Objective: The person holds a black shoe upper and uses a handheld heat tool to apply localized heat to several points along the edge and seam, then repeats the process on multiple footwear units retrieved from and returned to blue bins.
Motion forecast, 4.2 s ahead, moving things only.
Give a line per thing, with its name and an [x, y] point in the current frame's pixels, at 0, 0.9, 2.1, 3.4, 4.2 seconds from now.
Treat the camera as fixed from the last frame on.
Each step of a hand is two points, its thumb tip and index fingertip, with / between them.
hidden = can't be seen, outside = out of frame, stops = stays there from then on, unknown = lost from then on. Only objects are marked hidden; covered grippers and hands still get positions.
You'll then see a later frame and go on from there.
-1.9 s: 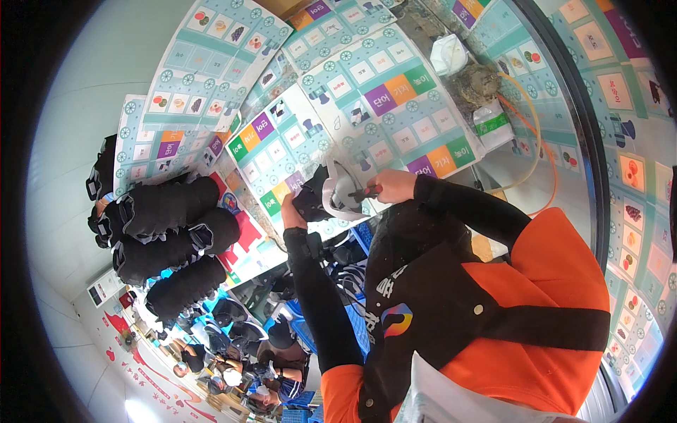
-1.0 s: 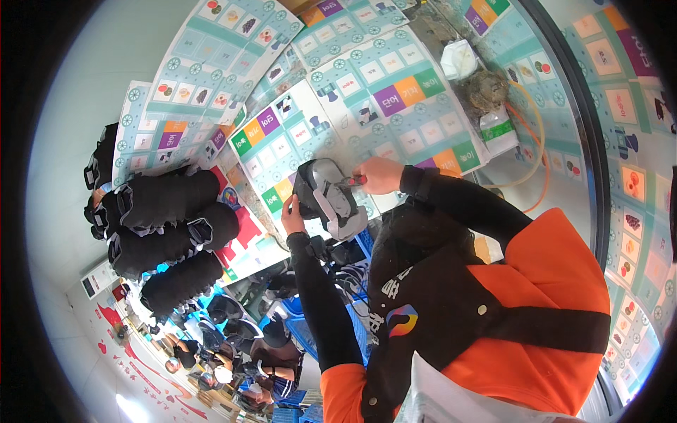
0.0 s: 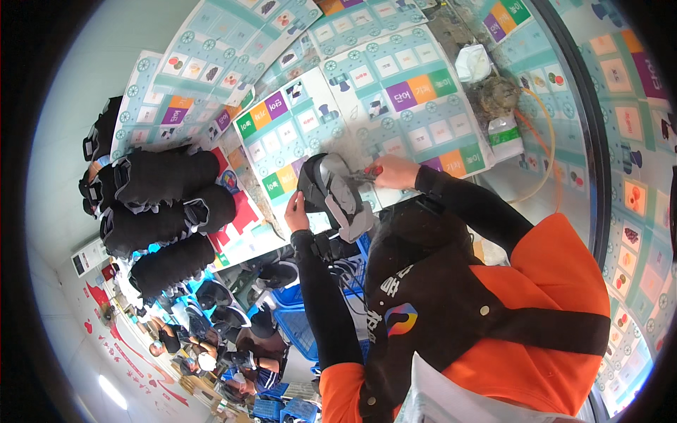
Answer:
black shoe upper with grey lining: [332, 194] [333, 194] [336, 193] [339, 168] [306, 160]
red-handled heat tool with hose: [366, 173] [363, 171] [396, 145] [383, 164] [388, 150]
left hand: [300, 194]/[298, 192] [299, 194]/[296, 192] [316, 181]/[316, 173] [350, 137]/[339, 140] [314, 142]/[313, 140]
right hand: [378, 181]/[377, 180] [375, 185]/[376, 183] [404, 161]/[404, 158] [396, 169]/[394, 168] [401, 166]/[392, 154]

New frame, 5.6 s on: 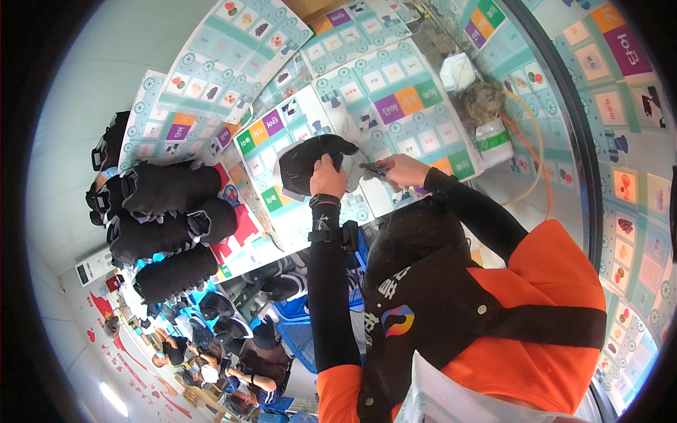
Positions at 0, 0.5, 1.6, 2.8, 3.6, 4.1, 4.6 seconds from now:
black shoe upper with grey lining: [315, 162] [317, 135] [329, 147] [313, 193] [305, 188] [308, 182] [312, 164]
red-handled heat tool with hose: [376, 169] [394, 148] [383, 159] [412, 142] [412, 142] [410, 135] [376, 158]
left hand: [339, 165]/[330, 158] [327, 162]/[315, 158] [343, 169]/[334, 166] [297, 234]/[293, 221] [281, 224]/[278, 214] [281, 203]/[284, 201] [291, 178]/[293, 178]
right hand: [390, 177]/[389, 178] [400, 165]/[395, 159] [397, 172]/[399, 171] [325, 160]/[343, 160] [341, 184]/[338, 170] [419, 146]/[419, 133] [386, 167]/[380, 160]

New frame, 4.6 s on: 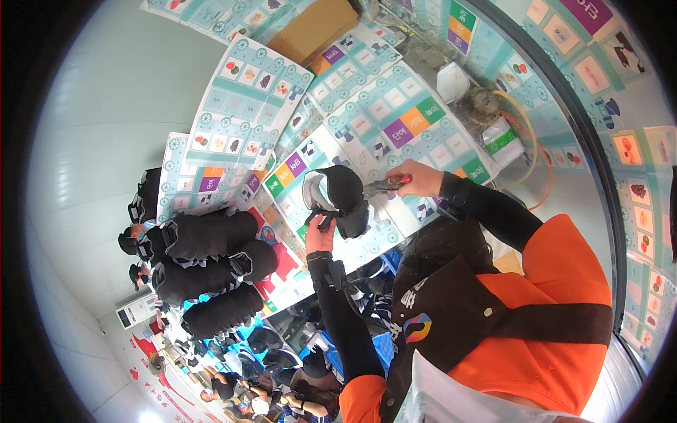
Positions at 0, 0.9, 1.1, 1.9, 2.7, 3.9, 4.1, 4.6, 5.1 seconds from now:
black shoe upper with grey lining: [336, 199] [335, 197] [336, 195] [341, 202] [342, 202] [328, 235] [339, 276] [191, 390] hidden
red-handled heat tool with hose: [387, 185] [397, 168] [403, 171] [409, 171] [398, 180] [399, 178] [412, 144] [398, 141] [409, 158]
left hand: [318, 214]/[321, 214] [316, 219]/[318, 215] [314, 221]/[314, 214] [316, 224]/[314, 219] [316, 214]/[310, 209] [310, 260]/[314, 255] [339, 303]/[336, 298] [207, 400]/[203, 398] [268, 262]/[253, 261]
right hand: [401, 190]/[395, 185] [409, 174]/[404, 167] [413, 173]/[407, 168] [421, 173]/[414, 168] [410, 181]/[401, 177] [403, 185]/[405, 176] [421, 160]/[405, 146] [398, 157]/[391, 151] [418, 192]/[413, 182]

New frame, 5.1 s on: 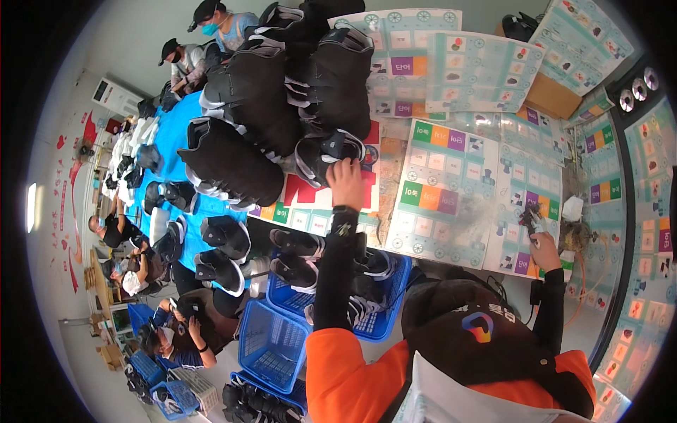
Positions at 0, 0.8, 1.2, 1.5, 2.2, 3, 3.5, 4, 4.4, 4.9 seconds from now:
black shoe upper with grey lining: hidden [441, 199] [483, 202] [492, 212] [483, 232] [502, 242] [500, 237] [511, 235] [521, 234] [531, 247]
black shoe upper with grey lining: [329, 155] [408, 180] [301, 156] [323, 163] stops
left hand: [363, 178]/[354, 162] [394, 207]/[389, 198] [303, 177]/[297, 174] [358, 181]/[355, 165] [466, 224]/[468, 205] [496, 232]/[493, 225] [485, 214]/[480, 216] [498, 194]/[491, 198] [505, 213]/[502, 207] [510, 212]/[511, 214]
right hand: [533, 246]/[534, 238] [461, 202]/[449, 206] [511, 203]/[503, 205] [519, 213]/[511, 211] [505, 227]/[505, 216] [522, 225]/[517, 221] [521, 211]/[520, 216] [528, 206]/[528, 196] [543, 207]/[546, 200] [551, 211]/[555, 208]

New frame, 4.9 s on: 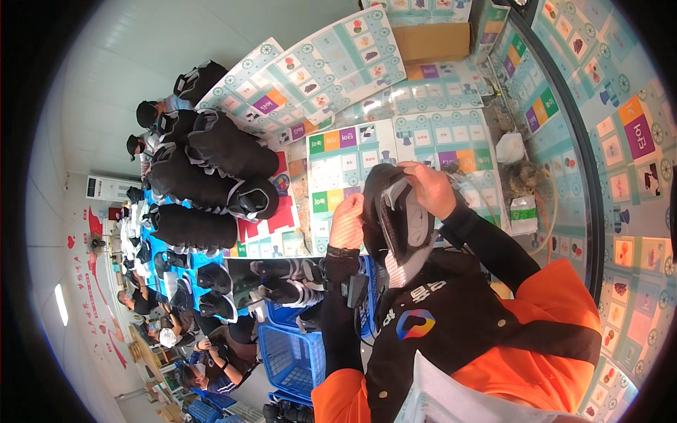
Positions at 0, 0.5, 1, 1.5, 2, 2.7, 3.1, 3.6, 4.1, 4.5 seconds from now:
red-handled heat tool with hose: [450, 178] [450, 178] [450, 178] [449, 176] [440, 201] [437, 199] [442, 193] [460, 188] [441, 203] [438, 200]
black shoe upper with grey lining: [399, 222] [361, 182] [399, 195] [392, 197] [390, 194] [387, 195] [394, 195] [392, 187] [396, 197] [396, 199]
left hand: [360, 196]/[369, 195] [354, 201]/[372, 192] [369, 198]/[369, 201] [369, 191]/[367, 191] [368, 190]/[359, 187] [370, 191]/[362, 189] [372, 187]/[364, 189] [364, 187]/[359, 186] [367, 193]/[366, 196] [372, 198]/[368, 187]
right hand: [411, 175]/[411, 171] [409, 184]/[413, 179] [425, 223]/[430, 224] [452, 189]/[456, 179] [444, 207]/[439, 203] [449, 208]/[442, 204] [446, 206]/[440, 202] [458, 201]/[454, 195] [444, 215]/[440, 209] [444, 214]/[438, 209]

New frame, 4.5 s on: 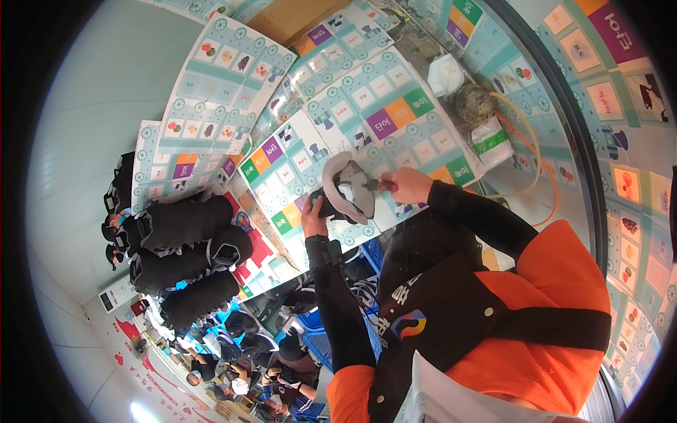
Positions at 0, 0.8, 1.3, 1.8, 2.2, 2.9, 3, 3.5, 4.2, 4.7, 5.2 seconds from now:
red-handled heat tool with hose: [380, 185] [378, 199] [388, 179] [380, 189] [382, 186] [378, 186] [380, 195] [381, 187] [381, 207] [417, 152] [415, 159]
black shoe upper with grey lining: [346, 190] [343, 199] [345, 197] [348, 206] [352, 207] [342, 202] [344, 202] [345, 200] [339, 204] [327, 192] [321, 180]
left hand: [321, 203]/[312, 193] [310, 195]/[309, 191] [304, 192]/[309, 191] [319, 195]/[320, 196] [322, 194]/[320, 196] [314, 197]/[312, 194] [314, 197]/[313, 194] [316, 196]/[316, 195] [310, 198]/[311, 198] [337, 208]/[333, 198] [319, 196]/[314, 184]
right hand: [395, 192]/[387, 188] [392, 205]/[385, 200] [393, 190]/[386, 187] [393, 194]/[389, 193] [396, 194]/[392, 192] [390, 192]/[390, 193] [391, 197]/[391, 197] [392, 195]/[394, 195] [397, 209]/[396, 208] [425, 166]/[422, 157] [423, 174]/[421, 172]

